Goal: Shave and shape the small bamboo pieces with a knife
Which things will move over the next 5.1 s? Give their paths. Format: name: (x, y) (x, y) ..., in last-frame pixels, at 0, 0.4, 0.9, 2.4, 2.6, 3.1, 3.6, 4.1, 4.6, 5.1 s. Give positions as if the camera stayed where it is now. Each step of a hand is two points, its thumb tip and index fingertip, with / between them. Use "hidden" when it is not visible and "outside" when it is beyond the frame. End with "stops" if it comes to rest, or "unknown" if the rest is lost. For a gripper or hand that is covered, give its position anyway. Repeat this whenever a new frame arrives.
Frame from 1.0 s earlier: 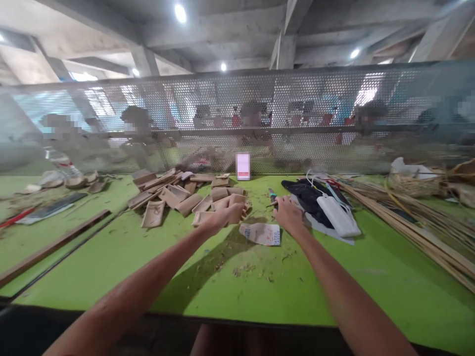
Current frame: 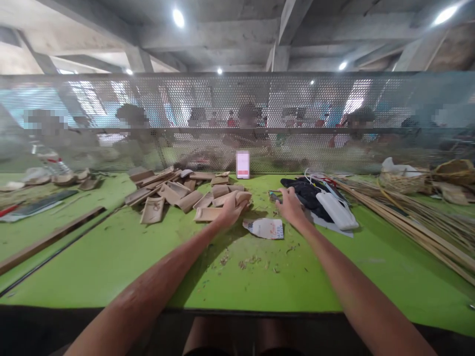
utility knife with teal and black handle: (275, 199) (270, 200) (274, 198) (265, 204) (266, 205) (265, 206) (263, 199) (264, 200) (263, 200) (263, 204)
right hand: (278, 201)/(278, 192) (279, 197)/(275, 194) (276, 195)/(276, 194) (267, 209)/(263, 199) (266, 211)/(262, 201) (265, 209)/(262, 202) (262, 202)/(261, 202) (264, 203)/(264, 202) stops

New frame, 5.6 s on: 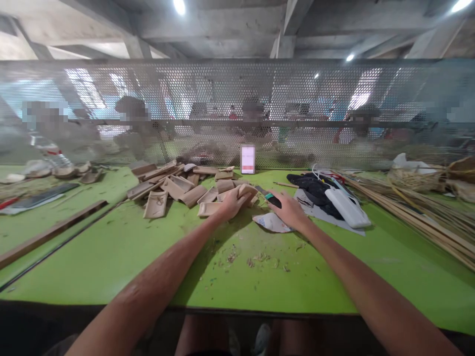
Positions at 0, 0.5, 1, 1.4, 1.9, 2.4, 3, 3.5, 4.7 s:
utility knife with teal and black handle: (271, 198) (273, 198) (279, 192) (276, 193) (276, 194) (276, 195) (281, 192) stops
right hand: (270, 202)/(268, 190) (269, 201)/(272, 198) (275, 197)/(275, 191) (273, 200)/(273, 193) (273, 200)/(273, 195) (273, 202)/(272, 195) (276, 197)/(283, 197) (276, 198)/(279, 198) (275, 198)/(284, 201)

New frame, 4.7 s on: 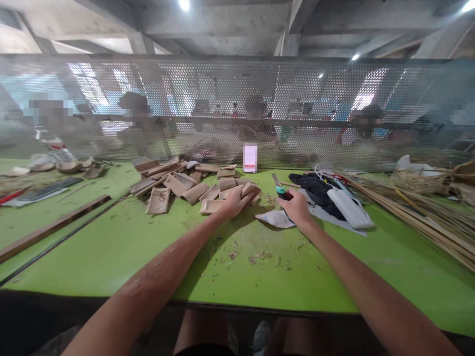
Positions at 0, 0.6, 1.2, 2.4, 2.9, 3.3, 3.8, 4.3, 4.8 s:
utility knife with teal and black handle: (282, 192) (282, 193) (283, 193) (282, 194) (279, 194) (281, 194) (277, 196) (285, 198) (280, 203)

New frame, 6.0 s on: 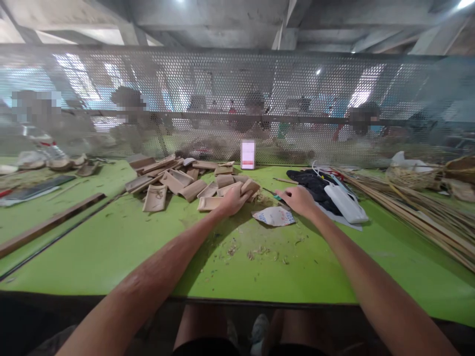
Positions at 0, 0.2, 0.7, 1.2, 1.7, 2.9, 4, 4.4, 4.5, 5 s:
right hand: (275, 190)/(290, 203) (278, 189)/(291, 202) (275, 188)/(285, 201) (272, 189)/(282, 203) (271, 189)/(282, 204) (267, 197)/(280, 201) (266, 197)/(279, 203) (267, 198)/(279, 205) stops

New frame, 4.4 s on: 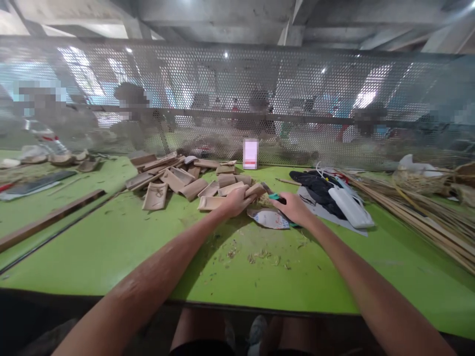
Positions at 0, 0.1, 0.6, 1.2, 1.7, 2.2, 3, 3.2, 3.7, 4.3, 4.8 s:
right hand: (269, 199)/(282, 206) (269, 199)/(282, 205) (268, 202)/(279, 205) (271, 202)/(278, 205) (270, 199)/(277, 201) (268, 203)/(273, 200) (270, 204)/(273, 203) stops

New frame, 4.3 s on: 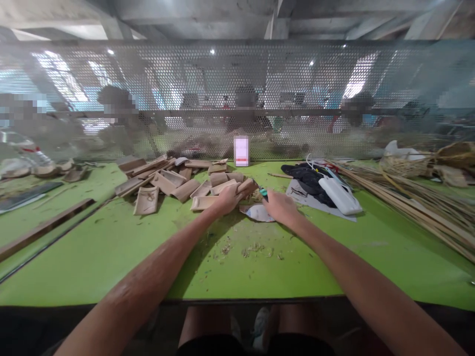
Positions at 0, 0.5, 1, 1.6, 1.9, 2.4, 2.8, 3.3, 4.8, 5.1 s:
utility knife with teal and black handle: (264, 194) (264, 194) (268, 189) (270, 190) (274, 183) (272, 186) (267, 188) (260, 196) (267, 189) (271, 186)
small curved bamboo piece: (246, 187) (246, 188) (246, 190) (246, 189) (239, 182) (236, 182) (238, 185) (239, 184) (241, 186) (242, 187)
left hand: (246, 190)/(241, 194) (246, 191)/(241, 194) (245, 192)/(241, 194) (247, 190)/(243, 192) (240, 184)/(241, 179) (245, 187)/(235, 170) (249, 187)/(243, 177) (237, 170)/(242, 175) (240, 175)/(242, 178) (241, 176)/(243, 179)
right hand: (264, 198)/(267, 198) (266, 199)/(266, 198) (269, 194)/(270, 194) (268, 195)/(270, 190) (270, 187)/(272, 184) (268, 189)/(267, 182) (262, 191)/(261, 186) (255, 199)/(247, 189) (260, 191)/(258, 189) (261, 190)/(266, 190)

